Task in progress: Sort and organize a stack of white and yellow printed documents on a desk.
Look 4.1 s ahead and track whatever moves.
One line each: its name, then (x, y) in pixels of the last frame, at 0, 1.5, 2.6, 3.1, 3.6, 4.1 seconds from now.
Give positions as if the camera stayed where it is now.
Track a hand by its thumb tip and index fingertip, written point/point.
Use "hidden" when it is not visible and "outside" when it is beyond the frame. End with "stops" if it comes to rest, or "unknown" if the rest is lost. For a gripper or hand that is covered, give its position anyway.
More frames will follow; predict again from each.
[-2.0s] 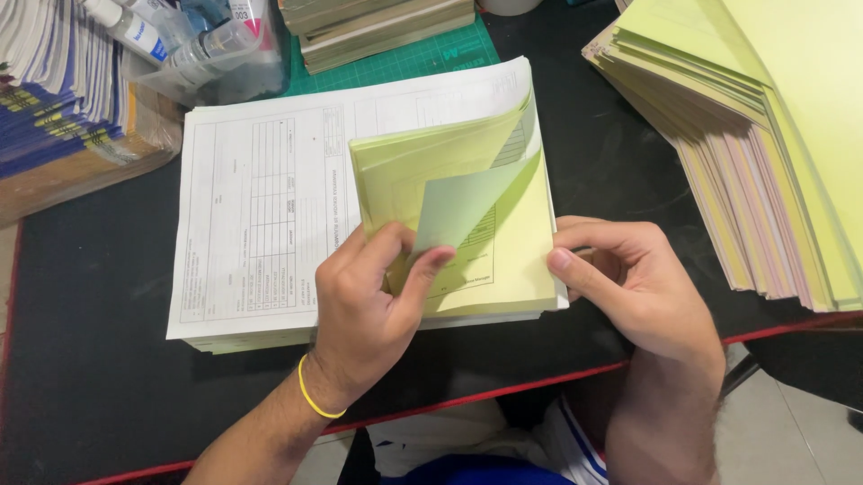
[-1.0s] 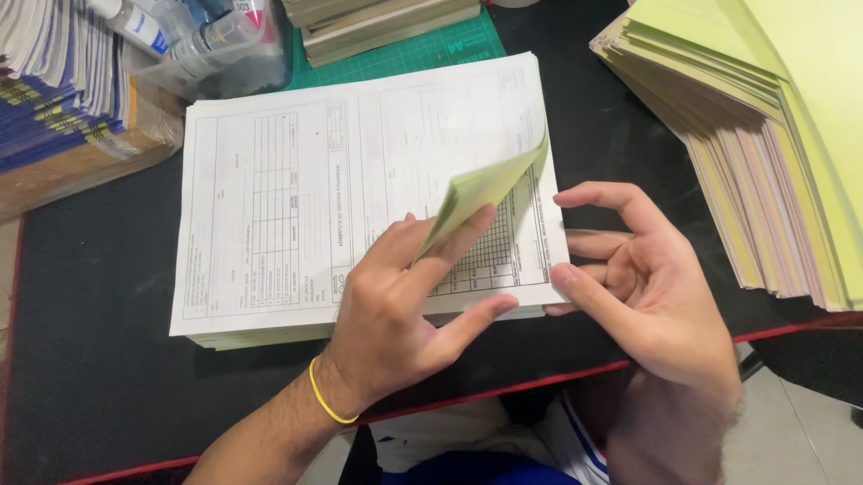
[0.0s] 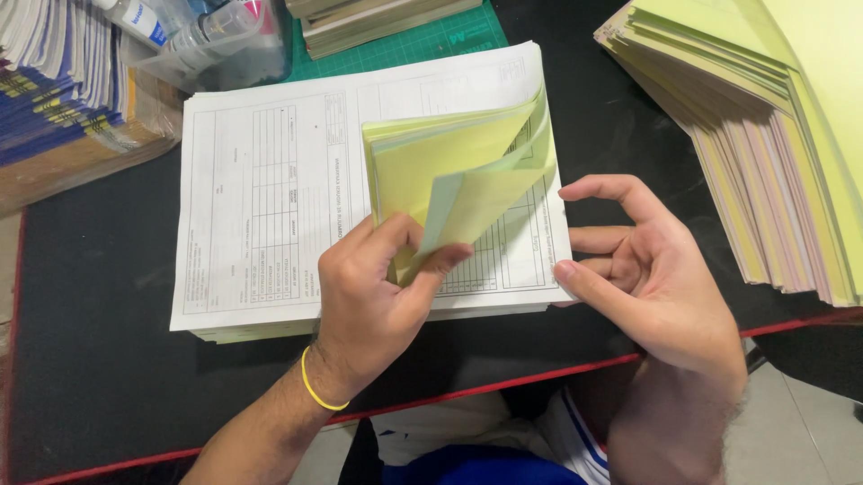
bundle of white and yellow printed sheets: (371, 197) (371, 198) (371, 199) (364, 202) (331, 234) (462, 363)
left hand: (462, 246)/(412, 266) (496, 284)/(470, 202) (464, 252)/(425, 268) (508, 297)/(475, 219) (458, 333)/(501, 298) outside
right hand: (559, 269)/(560, 201) (561, 258)/(547, 260) (557, 256)/(554, 269) (580, 233)/(537, 262) (632, 249)/(567, 259) (625, 375)/(606, 347)

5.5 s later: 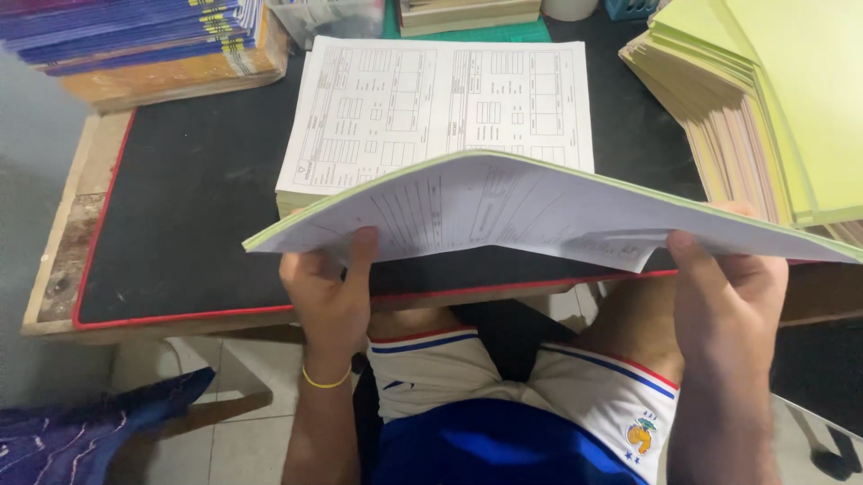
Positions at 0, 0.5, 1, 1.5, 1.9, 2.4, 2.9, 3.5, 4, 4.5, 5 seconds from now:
bundle of white and yellow printed sheets: (519, 209) (473, 352) (543, 344) (543, 339) (552, 206) (548, 186) (501, 204) outside outside outside outside
left hand: (368, 229)/(352, 214) (361, 347)/(371, 340) (347, 308)/(364, 300) (390, 350)/(375, 347) (380, 285)/(359, 296) (407, 254)/(354, 212) (400, 240)/(353, 206) outside outside outside outside
right hand: (681, 235)/(688, 223) (677, 312)/(626, 300) (654, 329)/(628, 321) (700, 345)/(680, 333) (740, 259)/(716, 239) (703, 242)/(740, 195) (759, 243)/(749, 203) outside outside outside outside

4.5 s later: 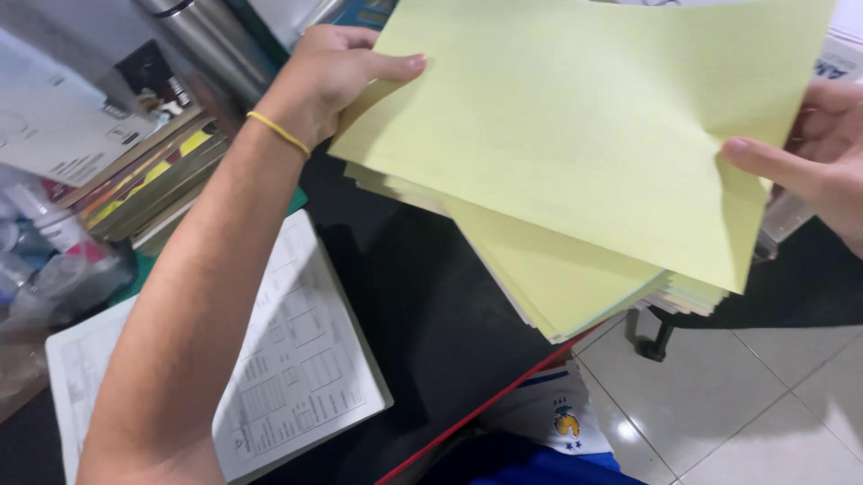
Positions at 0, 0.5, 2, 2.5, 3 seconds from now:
bundle of white and yellow printed sheets: (573, 115) (555, 110) (558, 127) (470, 148) (299, 247)
left hand: (423, 64)/(409, 61) (418, 60)/(411, 55) (400, 43)/(378, 39) (291, 206)/(301, 152) outside/(239, 481)
right hand: (727, 155)/(746, 96) (740, 151)/(747, 97) (658, 280)/(688, 219) (692, 259)/(703, 194) unknown

